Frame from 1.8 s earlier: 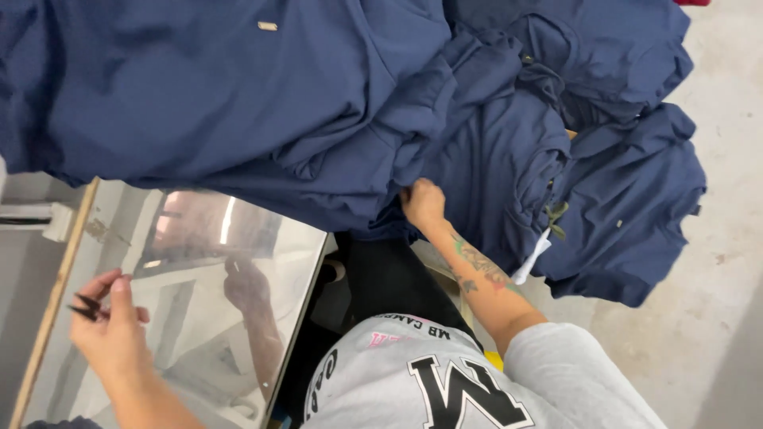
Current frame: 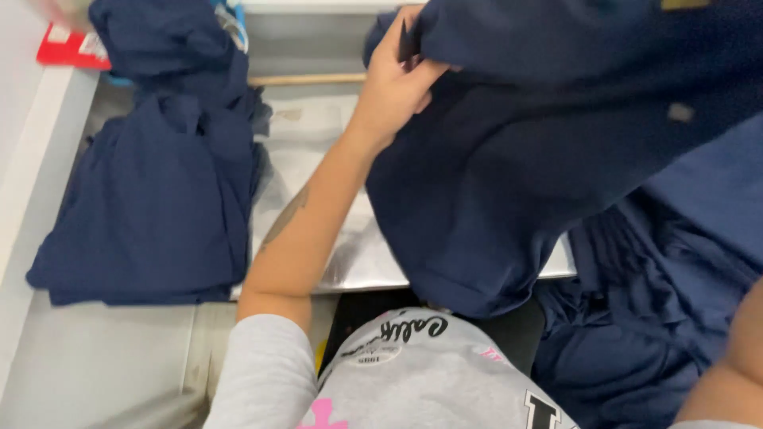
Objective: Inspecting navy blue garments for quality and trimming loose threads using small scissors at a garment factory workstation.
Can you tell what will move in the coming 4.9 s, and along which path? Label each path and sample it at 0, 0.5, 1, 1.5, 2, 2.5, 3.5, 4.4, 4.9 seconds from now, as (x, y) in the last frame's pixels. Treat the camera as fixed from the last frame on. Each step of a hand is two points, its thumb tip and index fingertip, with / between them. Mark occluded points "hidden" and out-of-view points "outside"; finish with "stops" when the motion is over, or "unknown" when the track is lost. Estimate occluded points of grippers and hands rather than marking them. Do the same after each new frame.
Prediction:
small black thread snips: (408, 43) (297, 176) (450, 162) (446, 153) (479, 228) (469, 211) (480, 220) (484, 214) (467, 236)
navy T-shirt with yellow neck label: (513, 143) (438, 202) (439, 200) (430, 194) (434, 189) (435, 186) (437, 187) (440, 187) (433, 189)
left hand: (453, 58)/(443, 25) (305, 188)/(305, 176) (463, 172)/(465, 167) (449, 156)/(448, 157) (489, 226)/(493, 227) (481, 230)/(498, 202) (473, 233)/(491, 210) (476, 228)/(494, 211) (470, 250)/(490, 237)

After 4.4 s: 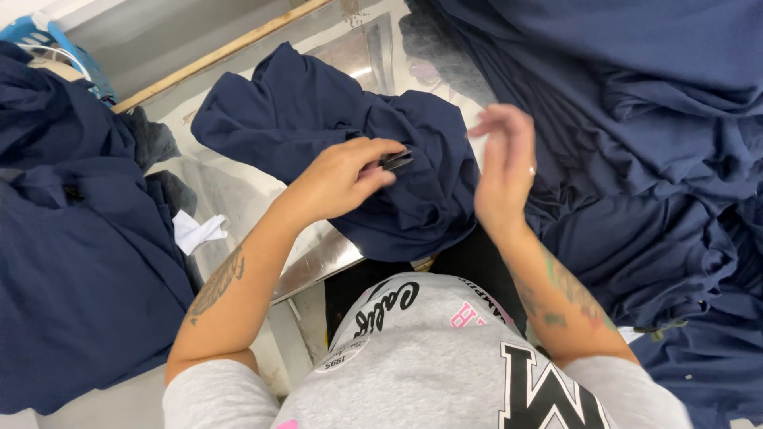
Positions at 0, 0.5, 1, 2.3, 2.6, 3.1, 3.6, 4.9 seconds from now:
small black thread snips: (393, 160) (392, 187) (383, 194) (382, 189) (385, 188) (400, 191) (388, 173) (409, 208)
left hand: (390, 179)/(404, 152) (402, 201)/(417, 178) (402, 195)/(405, 180) (391, 197)/(404, 180) (393, 198)/(408, 183) (390, 194)/(404, 182) (392, 187)/(401, 160) (397, 186)/(400, 187)
right hand: (479, 146)/(476, 128) (415, 209)/(424, 189) (413, 190)/(417, 182) (409, 191)/(411, 181) stops

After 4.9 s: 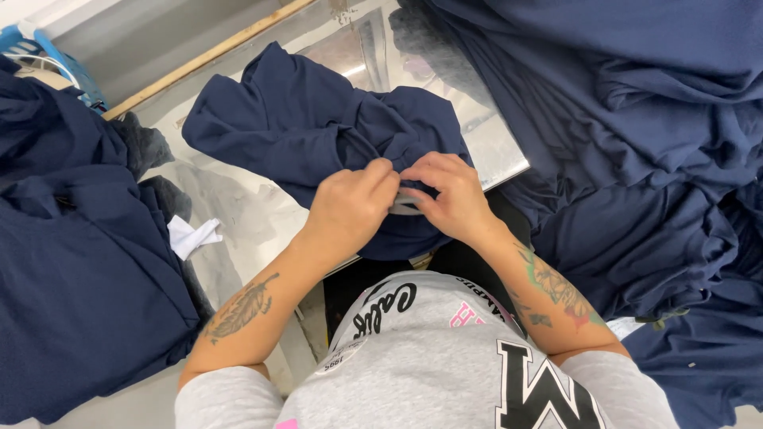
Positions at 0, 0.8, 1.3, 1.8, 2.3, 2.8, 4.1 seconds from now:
small black thread snips: (402, 205) (403, 206) (404, 204) (377, 154) (384, 172) (389, 173) (392, 176)
left hand: (389, 183)/(392, 184) (389, 178)/(391, 181) (389, 173)/(392, 181) (384, 158)/(394, 148) (376, 175)/(389, 157) (381, 176)/(394, 165) (379, 180)/(393, 169)

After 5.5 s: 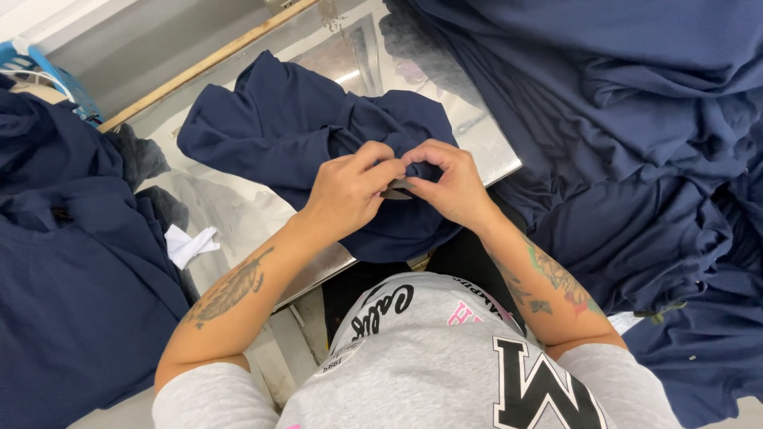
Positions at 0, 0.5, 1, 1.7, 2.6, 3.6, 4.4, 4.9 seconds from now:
small black thread snips: (395, 191) (371, 168) (387, 183) (399, 200) (399, 182) (387, 172) (397, 192) (399, 187)
left hand: (394, 177)/(404, 176) (389, 179)/(395, 140) (390, 172)/(399, 168) (383, 173)/(384, 180) (381, 172)/(383, 169) (373, 169)/(381, 166) (378, 173)/(381, 176) (384, 173)/(391, 170)

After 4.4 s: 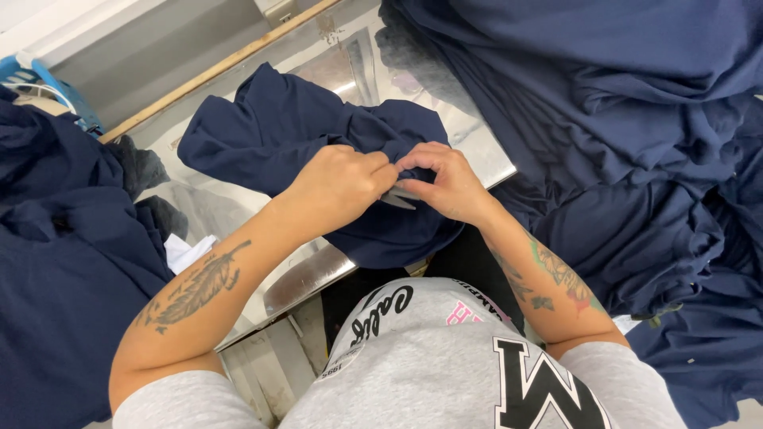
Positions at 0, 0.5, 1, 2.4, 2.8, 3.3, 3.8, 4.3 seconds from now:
small black thread snips: (397, 197) (399, 192) (365, 154) (369, 172) (387, 133) (405, 161) (414, 164) (422, 168)
left hand: (378, 178)/(381, 182) (385, 179)/(391, 176) (380, 168)/(391, 138) (384, 186)/(387, 146) (385, 137)/(392, 126) (401, 170)/(410, 142) (409, 167)/(424, 154) (420, 170)/(433, 162)
right hand: (399, 183)/(395, 172) (401, 183)/(396, 174) (411, 165)/(400, 169) (427, 175)/(419, 176) (434, 171)/(448, 149) (438, 165)/(437, 167) (439, 165)/(439, 166) (444, 161)/(445, 163)

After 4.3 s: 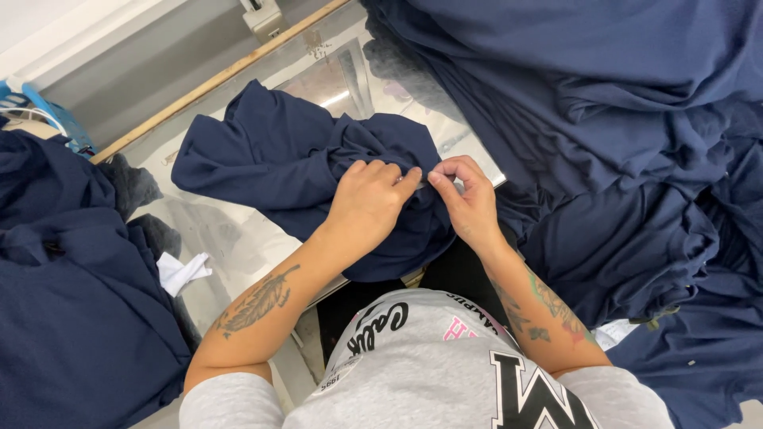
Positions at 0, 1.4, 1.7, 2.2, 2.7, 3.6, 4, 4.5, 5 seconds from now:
small black thread snips: (409, 181) (367, 176) (390, 199) (373, 193) (385, 191) (388, 184) (371, 177) (314, 173) (292, 168)
left hand: (407, 183)/(419, 175) (373, 173)/(376, 166) (394, 187)/(397, 178) (390, 191)/(392, 188) (389, 202)/(383, 182) (391, 193)/(388, 176) (380, 188)/(371, 168) (321, 177)/(324, 164) (315, 165)/(319, 163)
right hand: (430, 173)/(432, 176) (402, 182)/(399, 174) (406, 182)/(401, 172) (402, 184)/(402, 178) (404, 183)/(401, 177) (403, 186)/(400, 180) (406, 188)/(402, 179) (425, 196)/(426, 183) (453, 162)/(446, 154)

